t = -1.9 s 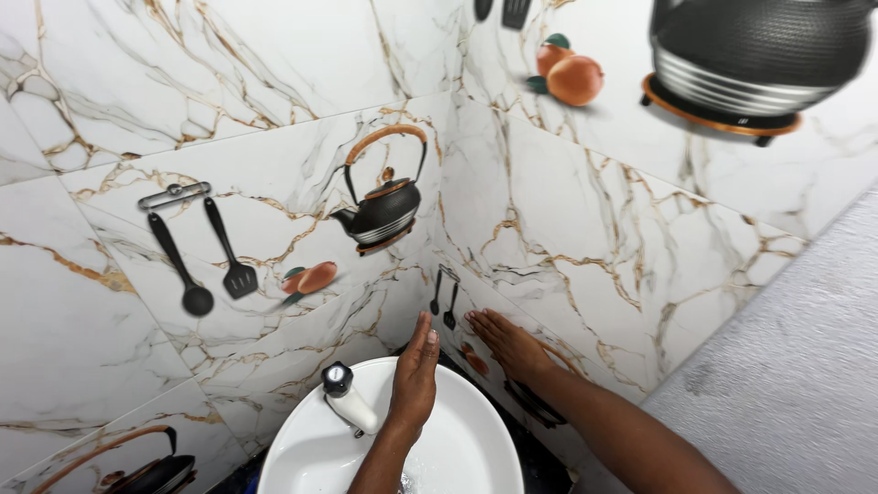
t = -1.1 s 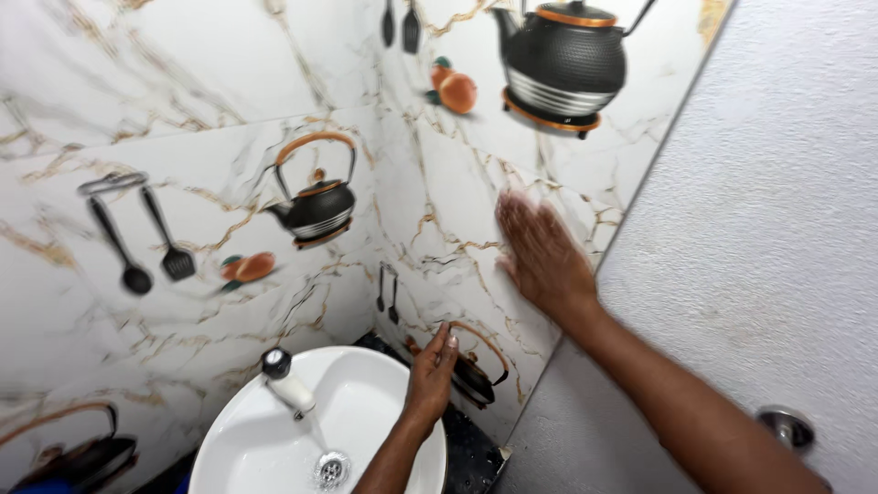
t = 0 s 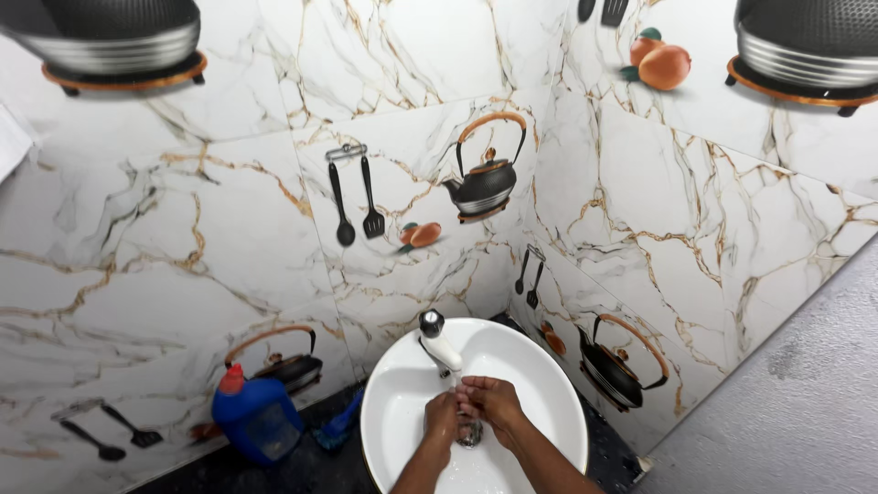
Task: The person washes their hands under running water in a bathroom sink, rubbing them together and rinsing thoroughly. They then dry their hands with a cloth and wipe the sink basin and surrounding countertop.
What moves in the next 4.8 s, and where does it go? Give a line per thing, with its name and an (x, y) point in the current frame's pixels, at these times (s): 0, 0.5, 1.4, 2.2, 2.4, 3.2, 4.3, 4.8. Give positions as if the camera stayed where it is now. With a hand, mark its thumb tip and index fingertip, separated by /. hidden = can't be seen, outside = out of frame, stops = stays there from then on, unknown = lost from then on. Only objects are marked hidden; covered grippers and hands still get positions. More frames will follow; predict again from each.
left hand: (452, 387)/(467, 395) (437, 378)/(459, 386) (452, 371)/(466, 368) (442, 356)/(436, 344) (441, 358)/(431, 345) (439, 359)/(433, 345) (437, 374)/(438, 373) (458, 378)/(484, 383)
right hand: (471, 387)/(463, 383) (451, 373)/(447, 371) (467, 371)/(461, 371) (464, 277)/(470, 277) (468, 239)/(480, 269) (510, 253)/(517, 273) (452, 376)/(445, 376) (462, 369)/(455, 385)

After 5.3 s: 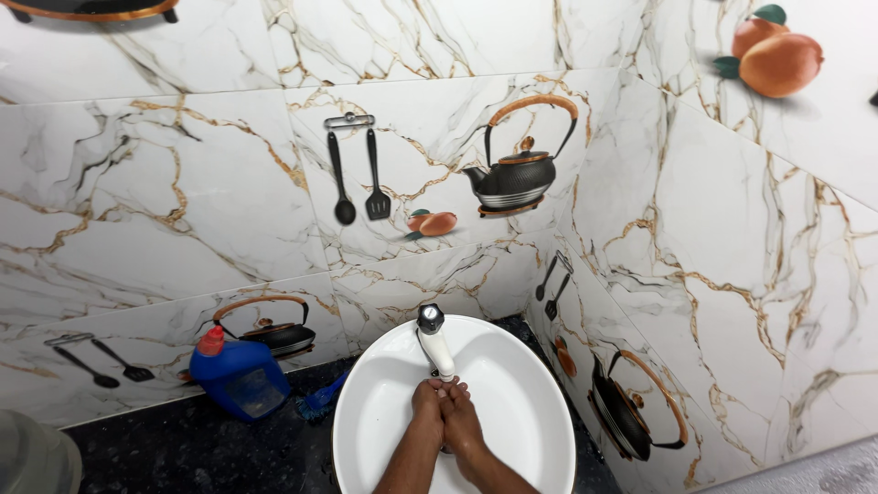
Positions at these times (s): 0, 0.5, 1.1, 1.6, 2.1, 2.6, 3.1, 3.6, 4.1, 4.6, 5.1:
left hand: (438, 386)/(453, 381) (422, 350)/(442, 358) (422, 348)/(433, 357) (412, 360)/(416, 363) (426, 374)/(444, 377) (431, 367)/(445, 376) (434, 384)/(442, 389) (434, 378)/(445, 377) (428, 385)/(441, 375) (431, 398)/(435, 366) (437, 407)/(438, 373)
right hand: (443, 394)/(431, 392) (458, 360)/(450, 344) (441, 375)/(438, 345) (440, 385)/(443, 372) (454, 373)/(447, 366) (443, 382)/(433, 349) (448, 391)/(443, 388) (451, 385)/(446, 380) (432, 388)/(443, 370) (427, 384)/(439, 369) (428, 379)/(438, 368)

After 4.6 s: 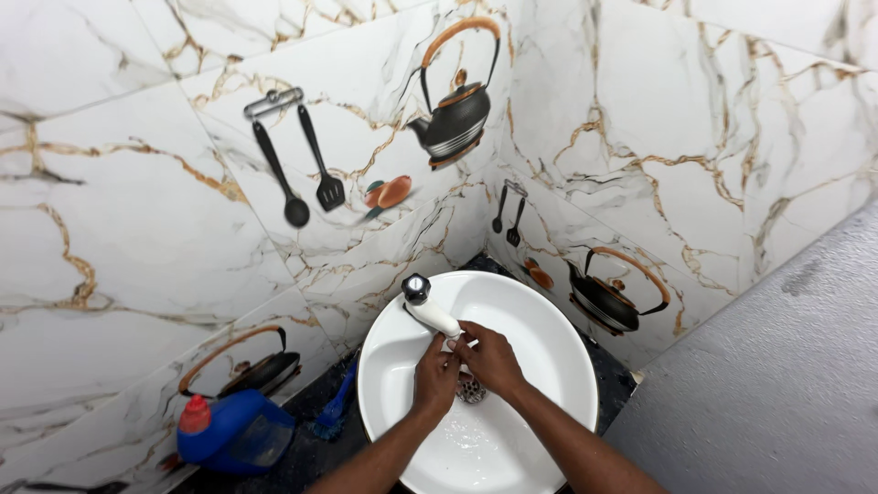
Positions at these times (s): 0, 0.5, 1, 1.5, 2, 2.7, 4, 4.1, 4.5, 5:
left hand: (458, 354)/(446, 324) (464, 359)/(449, 330) (453, 342)/(470, 352) (444, 328)/(461, 332) (436, 326)/(454, 325) (454, 340)/(475, 347) (455, 356)/(454, 357) (449, 361)/(449, 362) (444, 407)/(436, 381) (452, 424)/(434, 376)
right hand: (451, 342)/(453, 325) (450, 337)/(453, 324) (470, 329)/(458, 332) (478, 295)/(466, 299) (465, 350)/(452, 341) (462, 346)/(458, 342) (480, 387)/(485, 337) (473, 380)/(486, 329) (474, 424)/(462, 379) (458, 421)/(449, 377)

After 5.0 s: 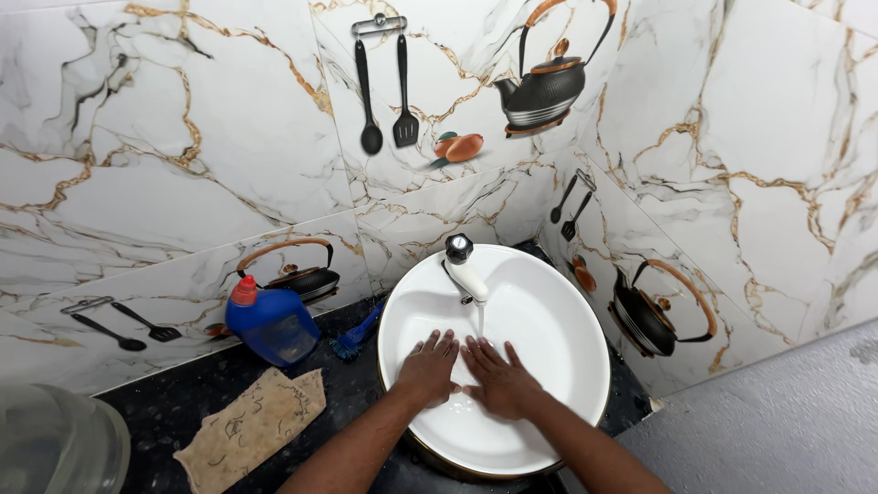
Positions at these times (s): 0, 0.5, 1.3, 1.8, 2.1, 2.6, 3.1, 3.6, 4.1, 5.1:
beige patterned cloth: (252, 427) (252, 427) (252, 427) (252, 427) (252, 427) (252, 427) (257, 430) (321, 421) (419, 491) (568, 451)
left hand: (457, 392)/(452, 343) (447, 384)/(439, 386) (437, 368)/(433, 368) (438, 360)/(434, 360) (438, 356)/(435, 352) (350, 392)/(346, 379) (304, 442)/(317, 414) (320, 429)/(312, 412) (449, 470)/(425, 449) (563, 418)/(562, 390)
right hand: (464, 389)/(467, 348) (474, 359)/(469, 346) (460, 259)/(457, 230) (457, 251)/(471, 242) (460, 268)/(470, 235) (381, 388)/(372, 365) (391, 406)/(381, 384) (378, 434)/(366, 404) (458, 459)/(446, 423) (599, 432)/(598, 415)

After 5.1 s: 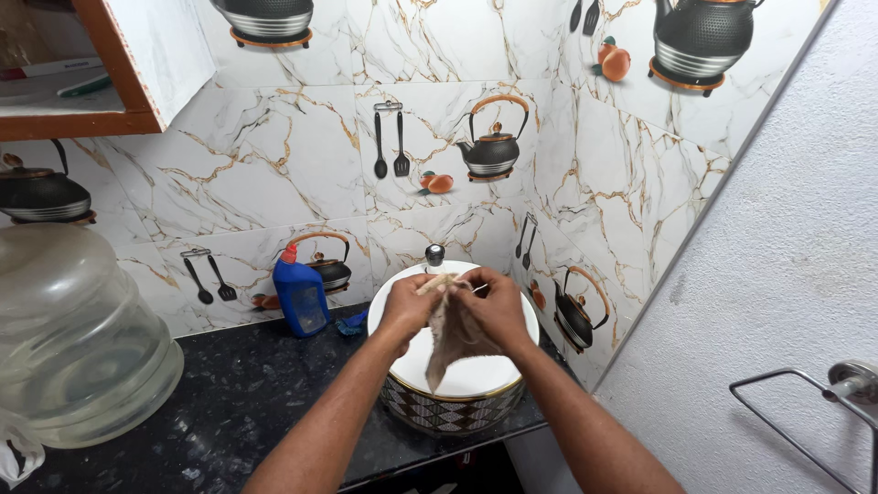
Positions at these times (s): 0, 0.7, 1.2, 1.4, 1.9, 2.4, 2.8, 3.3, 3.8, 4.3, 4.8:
beige patterned cloth: (451, 327) (475, 341) (480, 352) (483, 343) (475, 332) (462, 345) (435, 342) (494, 381) (505, 372) (479, 391) (517, 373)
left hand: (442, 289)/(447, 281) (421, 286)/(430, 279) (454, 310)/(448, 303) (466, 308)/(463, 292) (472, 294)/(467, 281) (443, 308)/(457, 295) (389, 315)/(395, 320) (436, 371)/(433, 364) (440, 388)/(440, 383) (441, 398)/(436, 385) (460, 389)/(449, 372)
right hand: (456, 288)/(460, 286) (478, 320)/(473, 318) (471, 322)/(472, 320) (476, 303)/(482, 299) (475, 295)/(484, 286) (470, 347)/(470, 341) (461, 333)/(466, 324) (485, 382)/(495, 349) (494, 390)/(497, 361) (463, 411)/(461, 385) (514, 379)/(532, 358)

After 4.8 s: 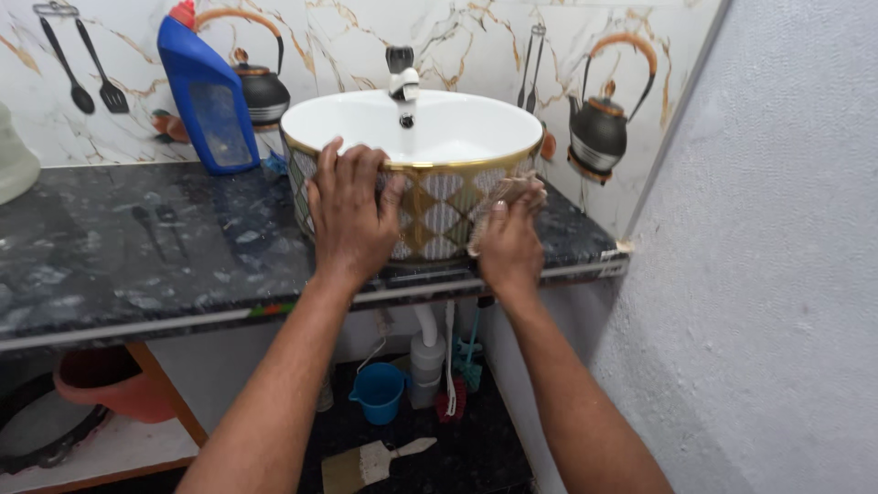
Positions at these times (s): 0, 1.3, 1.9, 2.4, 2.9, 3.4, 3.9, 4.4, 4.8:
beige patterned cloth: (505, 206) (494, 203) (525, 210) (502, 259) (520, 240) (394, 224) (368, 214) (275, 165) (357, 201)
left hand: (399, 180)/(383, 161) (379, 235)/(301, 173) (383, 234)/(302, 173) (378, 235)/(303, 173) (375, 228)/(293, 169) (343, 214)/(290, 170) (360, 238)/(339, 186) (277, 160)/(259, 170) (411, 209)/(318, 207)
right hand: (499, 205)/(528, 184) (465, 220)/(508, 174) (521, 209)/(531, 209) (496, 271)/(505, 250) (515, 249)/(525, 246) (367, 259)/(340, 220) (420, 208)/(439, 160) (442, 202)/(488, 155) (439, 202)/(489, 158)

